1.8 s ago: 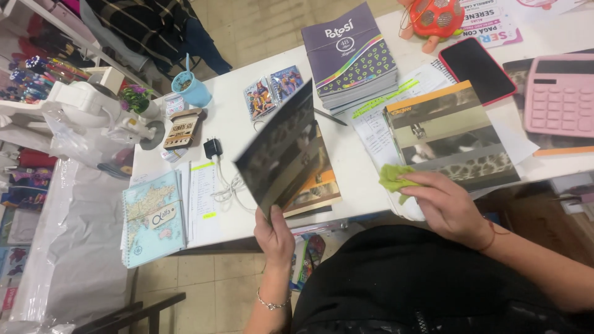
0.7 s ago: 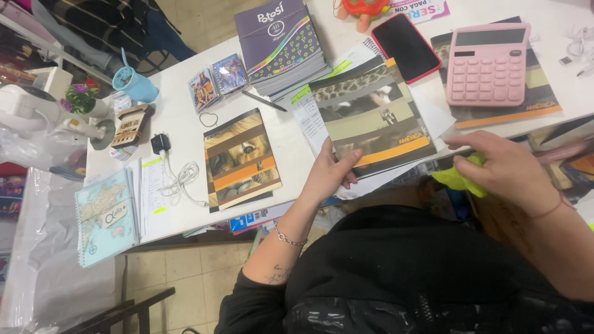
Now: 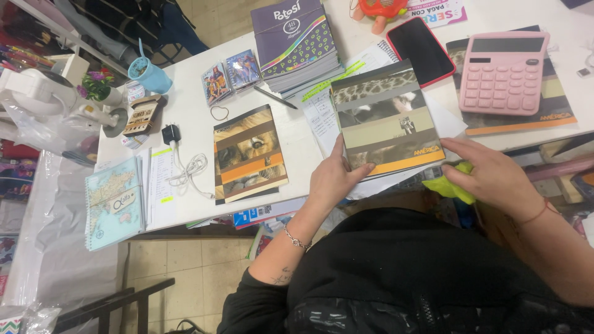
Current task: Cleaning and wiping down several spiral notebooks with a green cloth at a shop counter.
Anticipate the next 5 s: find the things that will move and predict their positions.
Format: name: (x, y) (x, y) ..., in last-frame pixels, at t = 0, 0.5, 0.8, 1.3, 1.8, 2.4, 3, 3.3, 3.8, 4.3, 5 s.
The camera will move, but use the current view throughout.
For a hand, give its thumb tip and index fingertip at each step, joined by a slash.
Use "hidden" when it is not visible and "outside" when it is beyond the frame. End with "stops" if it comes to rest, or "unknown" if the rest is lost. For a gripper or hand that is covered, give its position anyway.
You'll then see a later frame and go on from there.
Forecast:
green cloth: (450, 186) (449, 181) (449, 181) (386, 139) (221, 176) (240, 168) (249, 125) (252, 176) (280, 171) (273, 142) (258, 144)
leopard-print striped notebook: (386, 119) (388, 121) (389, 120) (397, 125) stops
lion notebook with orange back: (250, 153) (250, 153) (250, 153) (250, 153) (209, 162) (206, 167) (217, 168) (205, 173) (216, 161) (224, 178) (233, 177)
left hand: (374, 170)/(336, 135) (374, 183)/(337, 143) (372, 185)/(335, 145) (283, 195)/(276, 179) (221, 215)/(215, 211) (216, 219)/(211, 210) (217, 221)/(209, 209) (213, 224)/(214, 214) (195, 209)/(173, 197) (228, 226)/(225, 214) (227, 222)/(220, 214)
right hand: (444, 168)/(442, 139) (440, 167)/(443, 143) (443, 167)/(448, 142) (380, 147)/(386, 120) (221, 198)/(211, 181) (235, 191)/(227, 168) (238, 147)/(240, 122) (243, 204)/(237, 172) (266, 173)/(265, 156) (273, 163)/(266, 146) (244, 165)/(240, 141)

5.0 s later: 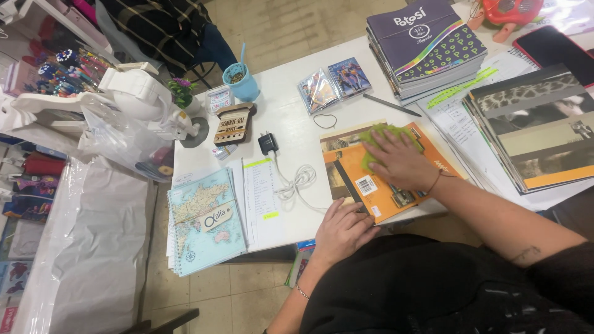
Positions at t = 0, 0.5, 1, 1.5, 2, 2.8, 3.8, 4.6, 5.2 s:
green cloth: (388, 144) (399, 183) (436, 198) outside outside outside outside outside (475, 155)
lion notebook with orange back: (394, 174) (396, 169) (390, 173) (397, 126) (486, 115) (531, 122) (548, 120) (532, 134) (532, 134)
left hand: (376, 227)/(371, 218) (380, 224)/(372, 209) (389, 218)/(380, 195) (399, 182)/(390, 167) (461, 148)/(451, 132) (495, 129)/(489, 115) (456, 123)/(475, 115) (511, 177)/(490, 154) (391, 229)/(379, 213)
right hand: (370, 167)/(363, 141) (391, 209)/(382, 176) (445, 217)/(426, 200) outside outside outside outside outside (476, 166)/(469, 140)

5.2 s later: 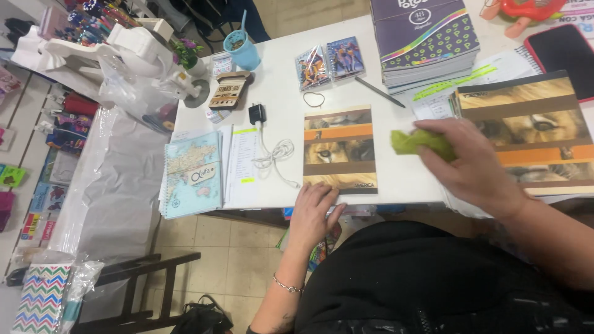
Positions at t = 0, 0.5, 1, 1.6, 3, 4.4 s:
green cloth: (420, 143) (320, 147) (360, 176) (360, 119) (325, 171) hidden
lion notebook with orange back: (340, 150) (340, 152) (336, 151) (342, 161) (355, 159) (398, 90)
left hand: (343, 205)/(335, 189) (328, 211)/(327, 200) (326, 211)/(325, 200) (336, 211)/(333, 183) (310, 180)/(313, 166) (370, 145)/(359, 121)
right hand: (420, 154)/(416, 128) (314, 171)/(302, 155) (350, 203)/(336, 180) (367, 118)/(360, 109) (324, 197)/(314, 172) (493, 186)/(485, 173)

